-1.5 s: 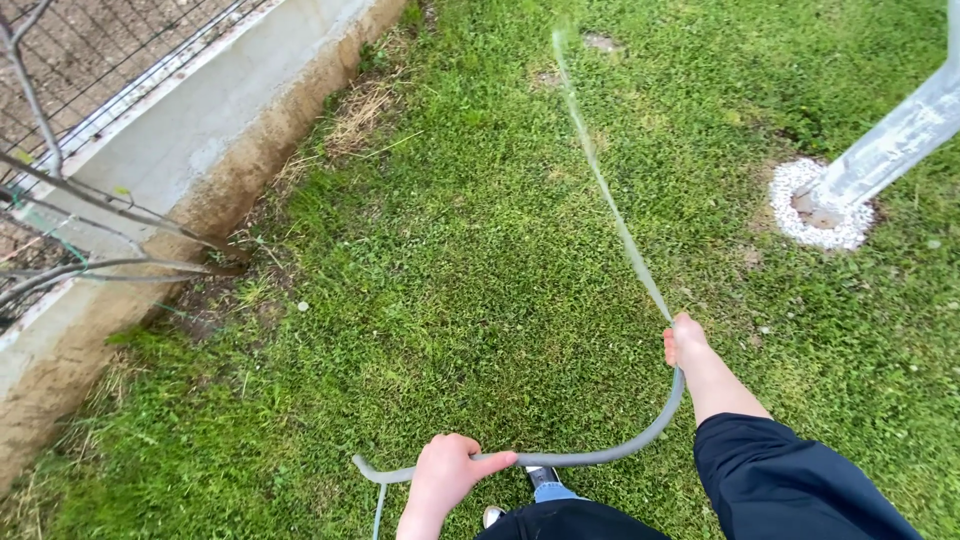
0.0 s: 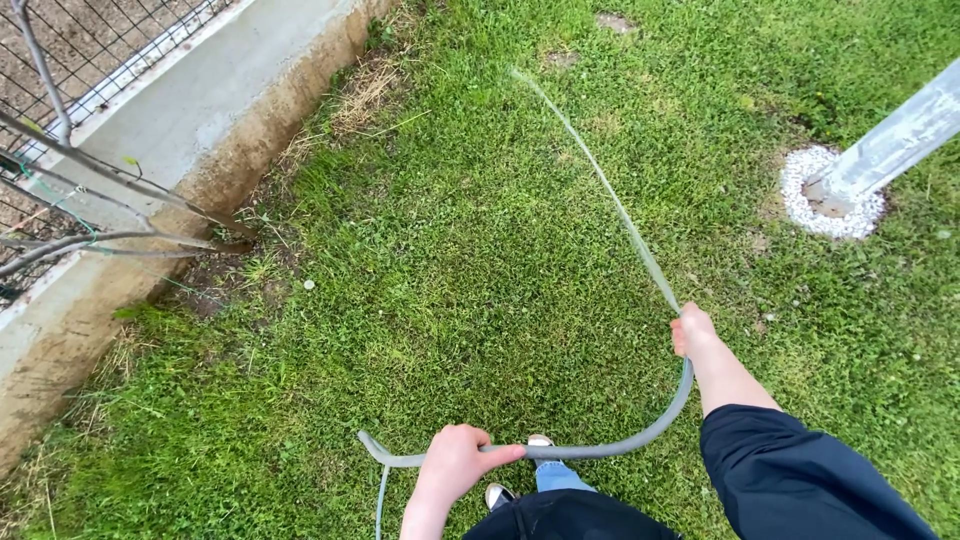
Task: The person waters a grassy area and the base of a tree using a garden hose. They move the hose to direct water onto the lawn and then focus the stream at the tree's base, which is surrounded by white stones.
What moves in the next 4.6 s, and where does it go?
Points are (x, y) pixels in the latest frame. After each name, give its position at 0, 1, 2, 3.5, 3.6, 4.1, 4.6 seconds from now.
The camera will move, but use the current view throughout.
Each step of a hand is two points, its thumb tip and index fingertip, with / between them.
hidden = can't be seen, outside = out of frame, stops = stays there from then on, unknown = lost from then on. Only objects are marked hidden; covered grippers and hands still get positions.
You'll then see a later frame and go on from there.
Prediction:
gray garden hose: (578, 451) (524, 489) (639, 433) outside outside (665, 493) (682, 449)
left hand: (527, 449)/(478, 465) (463, 492)/(406, 514) (600, 430)/(555, 453) outside outside (640, 523)/outside (656, 462)/(622, 502)
right hand: (692, 306)/(673, 324) (567, 342)/(567, 360) (711, 272)/(700, 293) (610, 370)/(614, 397) (623, 359)/(629, 384) (675, 296)/(671, 321) (710, 265)/(705, 292)

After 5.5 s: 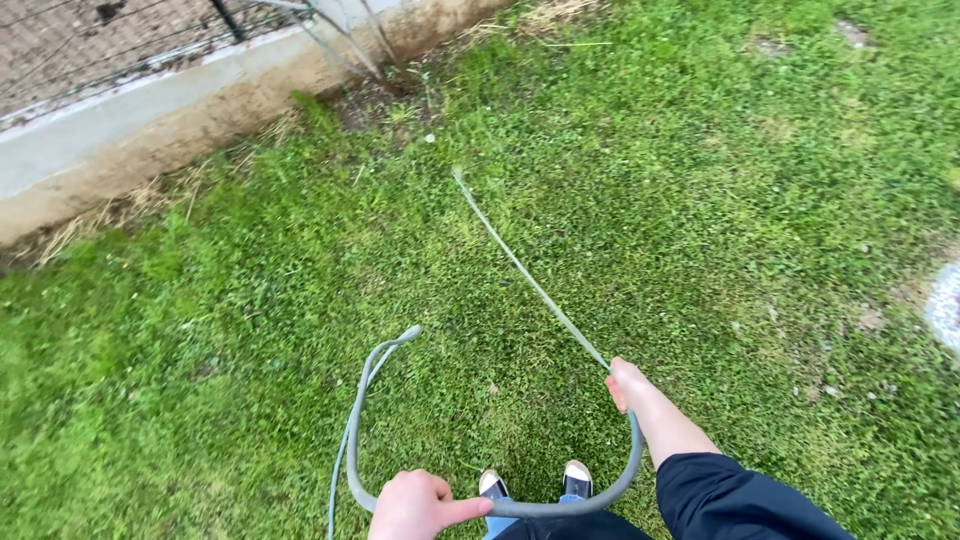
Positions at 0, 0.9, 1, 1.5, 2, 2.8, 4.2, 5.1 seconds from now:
gray garden hose: (533, 510) (570, 477) (580, 465) (600, 461) (547, 498) (634, 492) outside outside
left hand: (491, 504)/(434, 518) (526, 465)/(469, 472) (540, 449)/(478, 451) (563, 438)/(500, 439) (500, 486)/(453, 493) (603, 494)/(569, 515) (954, 520)/(923, 520) outside
right hand: (617, 360)/(608, 382) (685, 340)/(670, 356) (708, 332)/(691, 349) (741, 338)/(720, 357) (658, 356)/(646, 377) (706, 484)/(713, 466) outside outside

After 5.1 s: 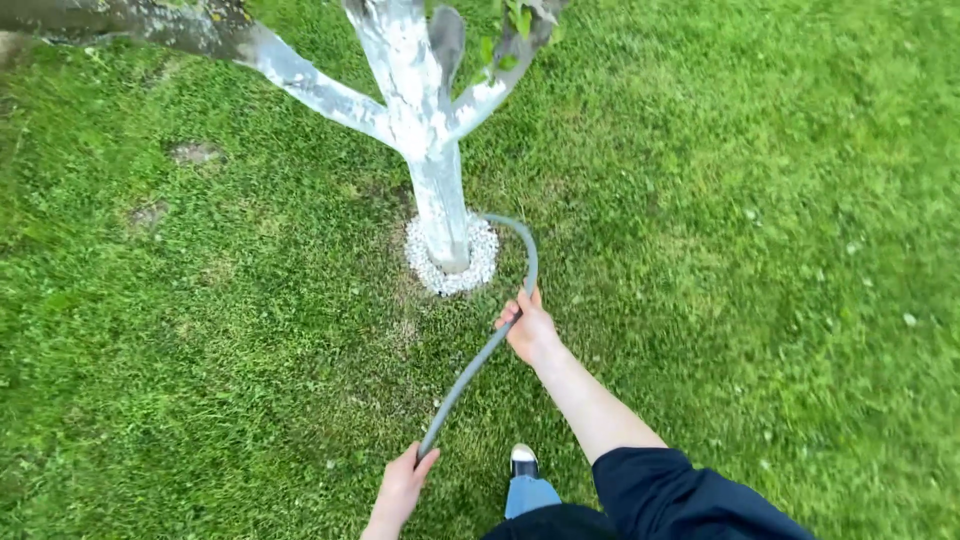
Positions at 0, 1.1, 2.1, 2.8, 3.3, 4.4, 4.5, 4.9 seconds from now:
gray garden hose: (465, 378) (461, 351) (467, 359) (463, 355) (464, 358) (465, 364) stops
left hand: (437, 455)/(430, 466) (446, 388)/(449, 391) (457, 393)/(457, 392) (455, 388)/(453, 387) (453, 392)/(454, 390) (452, 400)/(452, 398) stops
right hand: (523, 291)/(521, 277) (478, 305)/(487, 280) (488, 308)/(506, 288) (482, 304)/(499, 285) (483, 307)/(501, 289) (484, 315)/(505, 296) stops

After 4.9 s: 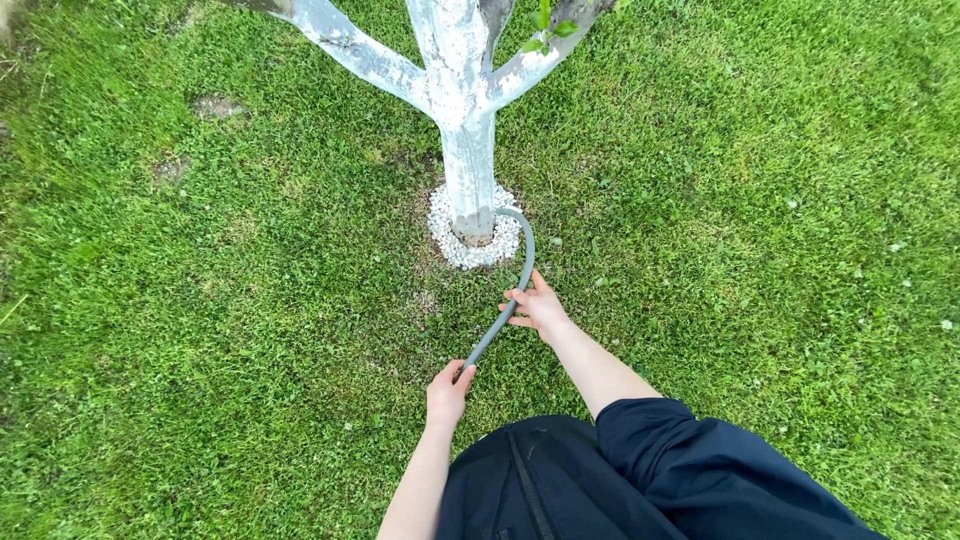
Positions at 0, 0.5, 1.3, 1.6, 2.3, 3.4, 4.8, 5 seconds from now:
gray garden hose: (490, 333) (492, 335) (495, 337) (499, 328) (516, 289) (588, 249) (615, 233) (623, 225)
left hand: (474, 368)/(475, 368) (477, 370)/(478, 370) (481, 370)/(481, 369) (483, 362)/(481, 358) (499, 324)/(497, 321) (581, 281)/(571, 282) (602, 285)/(601, 300) (613, 271)/(609, 282)
right hand: (514, 288)/(535, 269) (516, 289)/(536, 271) (519, 289)/(539, 270) (523, 281)/(545, 264) (541, 244)/(561, 230) (602, 202)/(609, 189) (637, 172)/(635, 159) (644, 165)/(641, 151)

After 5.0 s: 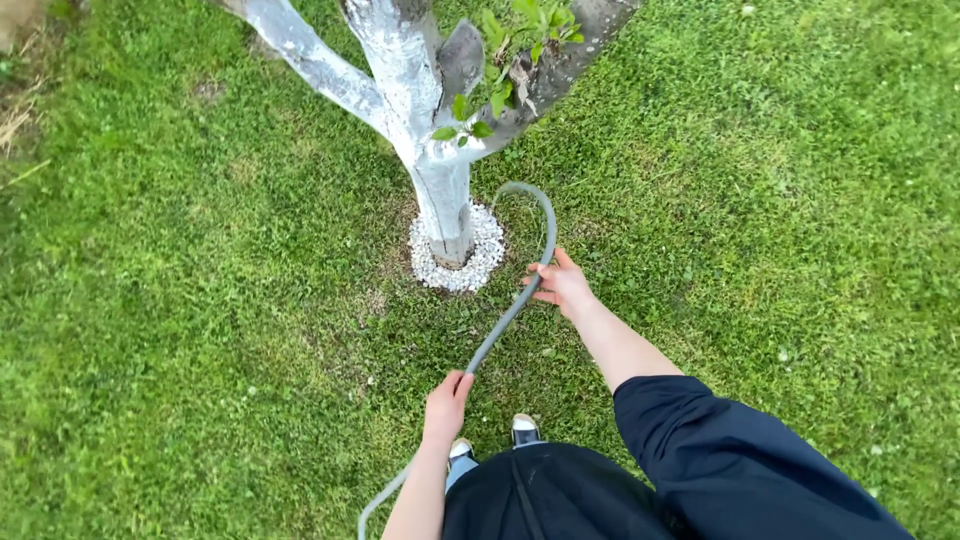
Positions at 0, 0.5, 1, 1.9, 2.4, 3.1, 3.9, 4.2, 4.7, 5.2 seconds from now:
gray garden hose: (499, 327) (520, 304) (522, 304) (523, 308) (526, 310) (526, 318) (526, 323) stops
left hand: (470, 376)/(470, 382) (498, 354)/(496, 359) (500, 353)/(497, 358) (501, 357)/(499, 359) (501, 360)/(501, 364) (500, 367)/(499, 371) (500, 372)/(499, 375) stops
right hand: (538, 268)/(552, 246) (557, 237)/(573, 220) (559, 236)/(575, 220) (560, 241)/(575, 223) (564, 245)/(579, 229) (564, 256)/(580, 240) (567, 262)/(582, 248) (569, 264)/(585, 251) (570, 269)/(586, 257) (568, 272)/(582, 258)

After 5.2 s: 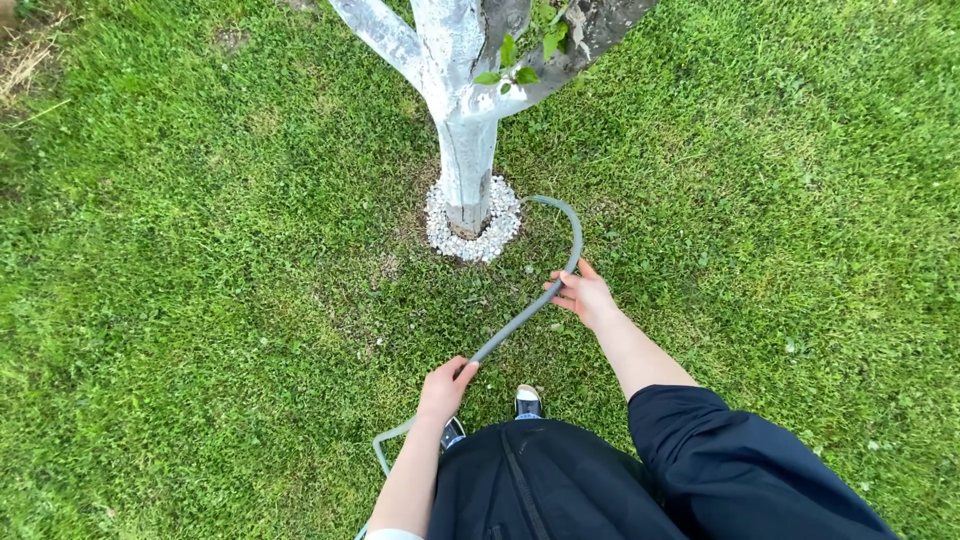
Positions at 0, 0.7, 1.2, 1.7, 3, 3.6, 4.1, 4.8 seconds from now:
gray garden hose: (511, 324) (506, 323) (498, 323) (494, 318) (490, 312) (491, 312) (493, 315) (499, 318)
left hand: (480, 367)/(476, 371) (475, 370)/(471, 373) (468, 367)/(465, 370) (463, 364)/(461, 365) (460, 360)/(460, 363) (462, 360)/(460, 362) (464, 361)/(462, 364) (470, 362)/(468, 364)
right hand: (563, 272)/(580, 259) (555, 269)/(572, 255) (546, 266)/(564, 252) (540, 259)/(558, 243) (533, 251)/(552, 233) (532, 250)/(551, 232) (537, 255)/(557, 238) (545, 261)/(565, 246)

